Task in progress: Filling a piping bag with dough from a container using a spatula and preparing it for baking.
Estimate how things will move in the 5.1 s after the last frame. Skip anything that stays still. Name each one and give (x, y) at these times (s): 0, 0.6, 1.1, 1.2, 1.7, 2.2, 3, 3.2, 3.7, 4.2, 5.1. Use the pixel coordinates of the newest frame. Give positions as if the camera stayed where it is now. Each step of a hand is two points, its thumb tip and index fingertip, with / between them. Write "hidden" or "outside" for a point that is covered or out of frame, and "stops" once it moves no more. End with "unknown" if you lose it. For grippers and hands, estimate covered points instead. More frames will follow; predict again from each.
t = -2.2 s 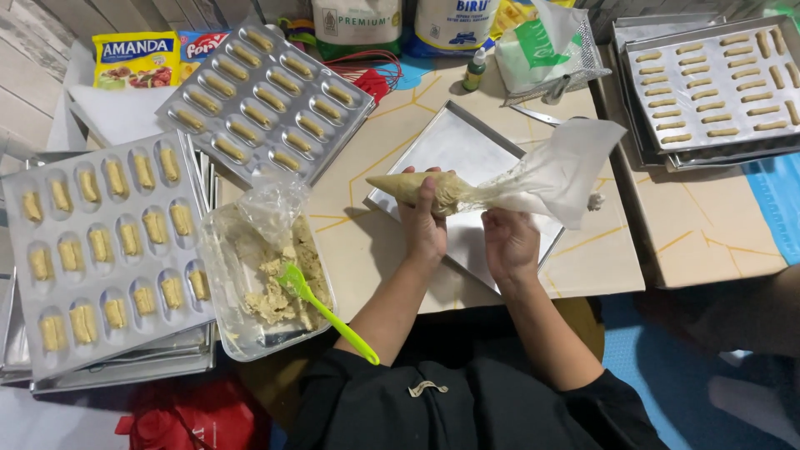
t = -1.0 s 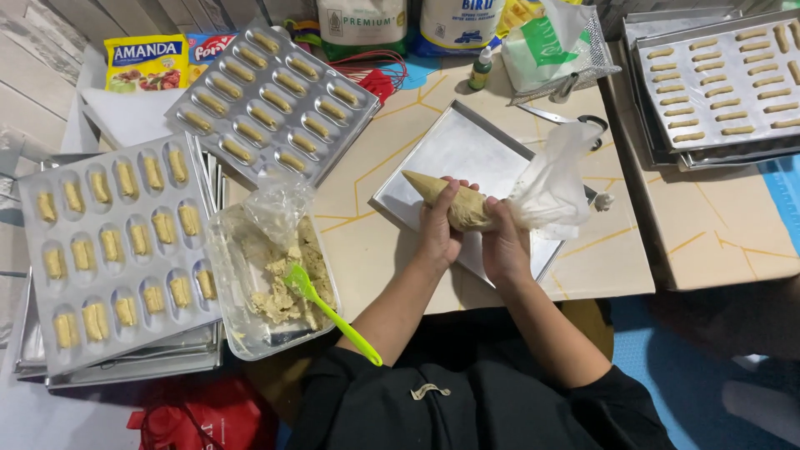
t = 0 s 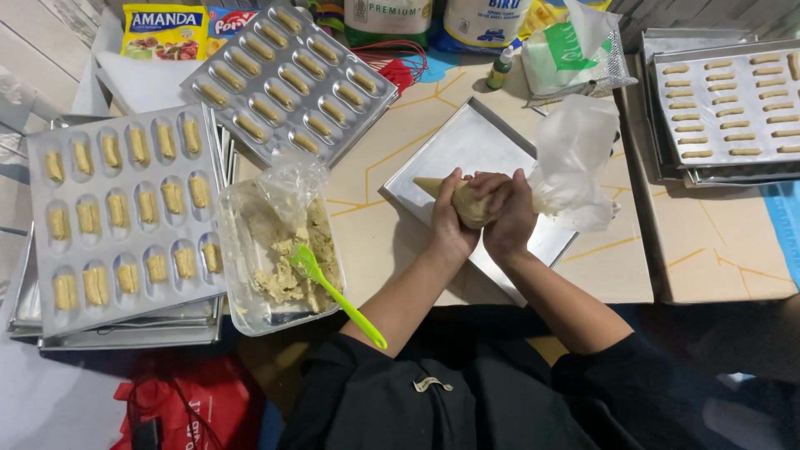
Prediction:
dough-filled piping bag: (475, 202) (463, 205) (461, 206) (461, 206) (460, 206) (459, 208) (460, 210) (460, 210) (461, 212) (463, 215) (466, 217)
left hand: (460, 169)/(466, 179) (454, 172)/(461, 181) (453, 173)/(460, 181) (452, 173)/(461, 181) (452, 175)/(460, 183) (449, 179)/(459, 187) (451, 181)/(463, 189) (451, 182)/(463, 190) (452, 187)/(465, 194) (454, 192)/(467, 198) (458, 196)/(472, 203)
right hand: (515, 174)/(490, 206) (499, 178)/(479, 221) (493, 180)/(478, 220) (492, 181)/(478, 220) (490, 180)/(479, 220) (490, 181)/(478, 220) (491, 181)/(479, 221) (491, 181)/(480, 221) (494, 184)/(483, 225) (497, 186)/(486, 227) (501, 189)/(490, 230)

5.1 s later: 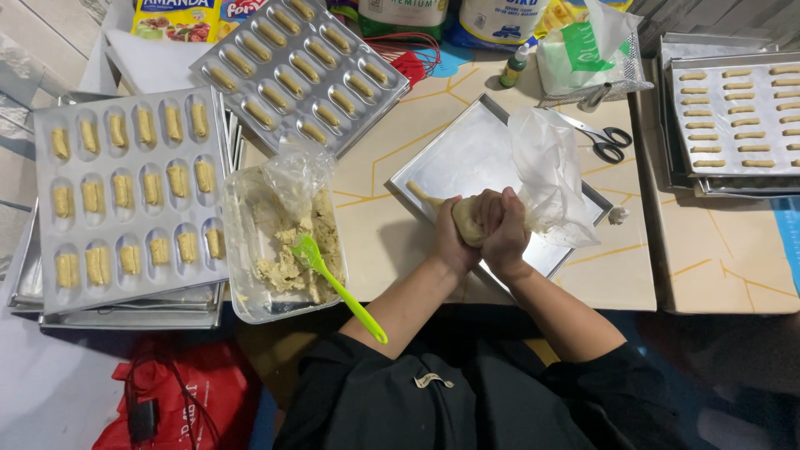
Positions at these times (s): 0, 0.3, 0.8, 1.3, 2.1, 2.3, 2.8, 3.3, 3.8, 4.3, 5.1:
lime green spatula: (338, 288) (338, 288) (338, 288) (338, 288) (338, 288) (332, 281) (239, 251) (248, 250) (291, 227) (248, 229) (241, 228)
left hand: (464, 195)/(478, 204) (463, 195)/(477, 204) (464, 196)/(479, 204) (466, 194)/(481, 203) (347, 353)/(345, 343) (347, 316)/(367, 284) (220, 249)/(216, 245) (233, 246)/(233, 242) (296, 224)/(305, 221) (245, 221)/(247, 215) (226, 220)/(221, 215)
right hand: (508, 191)/(495, 232) (508, 191)/(494, 232) (509, 191)/(496, 231) (516, 193)/(501, 234) (518, 192)/(506, 232) stops

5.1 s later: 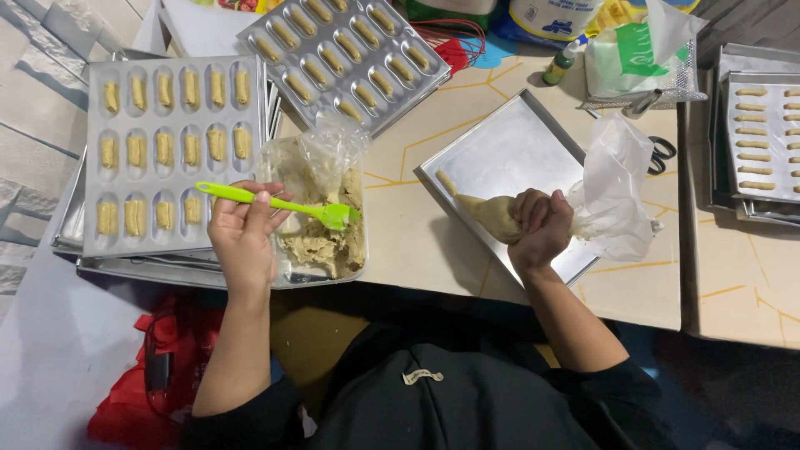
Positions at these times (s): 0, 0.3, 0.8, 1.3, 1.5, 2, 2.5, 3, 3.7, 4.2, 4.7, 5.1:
dough-filled piping bag: (504, 217) (503, 218) (503, 217) (503, 216) (502, 215) (508, 213) (501, 214) (512, 210) (504, 208) (509, 207) (541, 181) (527, 177)
lime green spatula: (278, 202) (264, 204) (281, 194) (285, 199) (276, 200) (280, 197) (237, 206) (237, 222) (268, 217) (250, 219) stops
clear plastic dough container: (312, 210) (312, 210) (311, 211) (346, 222) (346, 222) (338, 219) (319, 214) stops
left hand: (263, 193)/(259, 188) (238, 193)/(233, 189) (282, 197)/(290, 192) (281, 193)/(285, 189) (275, 194)/(277, 192) (274, 193)/(280, 188) (231, 202)/(234, 195) (232, 218)/(232, 215) (263, 214)/(266, 207) (229, 202)/(180, 188) (481, 250)/(484, 230) (515, 142)/(523, 153)
right hand: (560, 193)/(538, 233) (559, 192)/(538, 233) (558, 191)/(537, 232) (558, 191)/(538, 231) (560, 192)/(538, 231) (569, 191)/(547, 231) (558, 188)/(537, 229) (570, 189)/(546, 229) (563, 181)/(541, 220) (565, 184)/(545, 224) (609, 151)/(586, 191) (592, 144)/(565, 186)

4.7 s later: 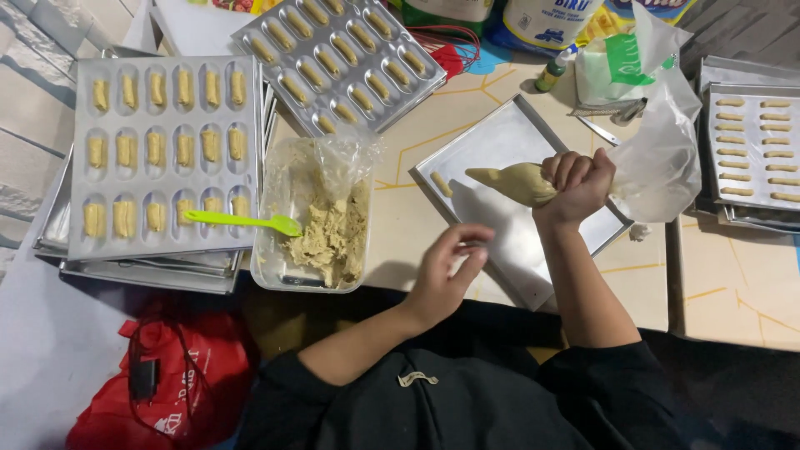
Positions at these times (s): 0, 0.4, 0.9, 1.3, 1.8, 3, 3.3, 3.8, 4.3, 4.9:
dough-filled piping bag: (532, 183) (519, 179) (511, 186) (508, 189) (507, 189) (506, 195) (507, 196) (509, 199) (511, 203) (514, 210)
left hand: (475, 249)/(479, 230) (507, 144)/(514, 155) (507, 153)/(517, 165) (505, 160)/(514, 173) (503, 165)/(512, 176) (504, 172)/(513, 179) (503, 175)/(513, 182) (501, 178)/(514, 184) (503, 182)/(512, 190) (507, 187)/(516, 196)
right hand: (598, 154)/(575, 192) (582, 147)/(555, 188) (566, 161)/(540, 199) (561, 165)/(536, 202) (558, 164)/(534, 201) (558, 167)/(536, 206) (559, 169)/(537, 208) (560, 172)/(539, 211) (563, 176)/(542, 215) (567, 185)/(544, 223)

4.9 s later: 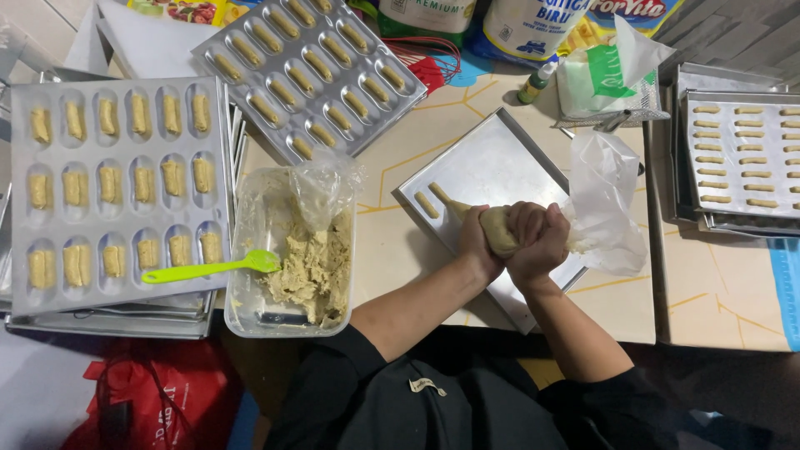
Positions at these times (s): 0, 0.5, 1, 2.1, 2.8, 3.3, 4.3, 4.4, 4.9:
dough-filled piping bag: (501, 229) (501, 232) (500, 231) (503, 229) (504, 229) (501, 230) (504, 233) (506, 234) (526, 238)
lime green spatula: (212, 267) (212, 267) (212, 267) (212, 267) (275, 173) (427, 231) (480, 167) (481, 166) (487, 162)
left hand: (492, 203)/(502, 211) (494, 204)/(503, 213) (481, 213)/(501, 223) (206, 197)/(184, 176) (285, 151)/(288, 133) (427, 238)/(432, 229) (490, 177)/(493, 158) (490, 177)/(493, 157) (495, 172)/(500, 153)
right hand: (555, 208)/(533, 246) (556, 214)/(533, 251) (561, 215)/(536, 249) (563, 210)/(540, 244) (562, 210)/(540, 244) (561, 212)/(537, 245) (565, 217)/(537, 252) (572, 219)/(542, 253) (599, 229)/(566, 261)

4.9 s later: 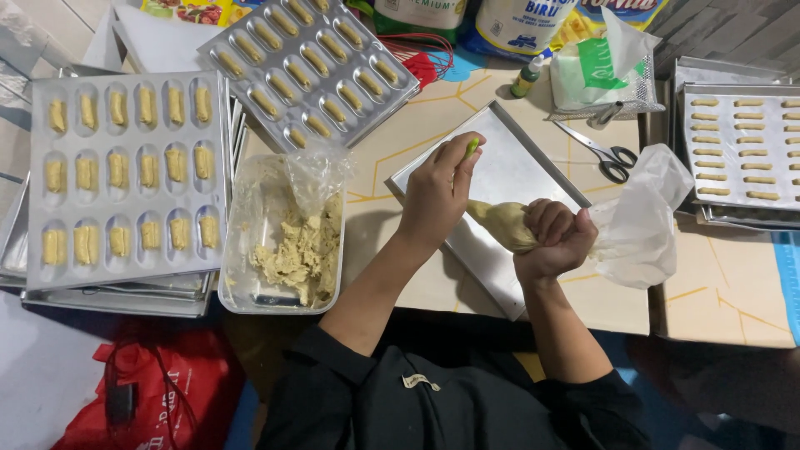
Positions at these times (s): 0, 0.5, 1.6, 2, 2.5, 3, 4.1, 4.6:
dough-filled piping bag: (515, 225) (531, 226) (529, 225) (530, 224) (536, 207) (516, 185) (507, 198) (510, 201)
lime green spatula: (472, 148) (276, 239) (255, 223) (226, 204) (217, 201) stops
left hand: (477, 155)/(481, 137) (281, 257)/(277, 243) (243, 230)/(241, 224) (211, 193)/(165, 170) (479, 254)/(482, 238) (500, 150)/(493, 160) (505, 164)/(499, 177) (513, 167)/(507, 175)
right hand: (587, 215)/(555, 247) (608, 218)/(573, 251) (603, 213)/(570, 245) (605, 211)/(573, 244) (612, 189)/(578, 223) (575, 166)/(549, 194) (557, 176)/(534, 209) (565, 180)/(546, 218)

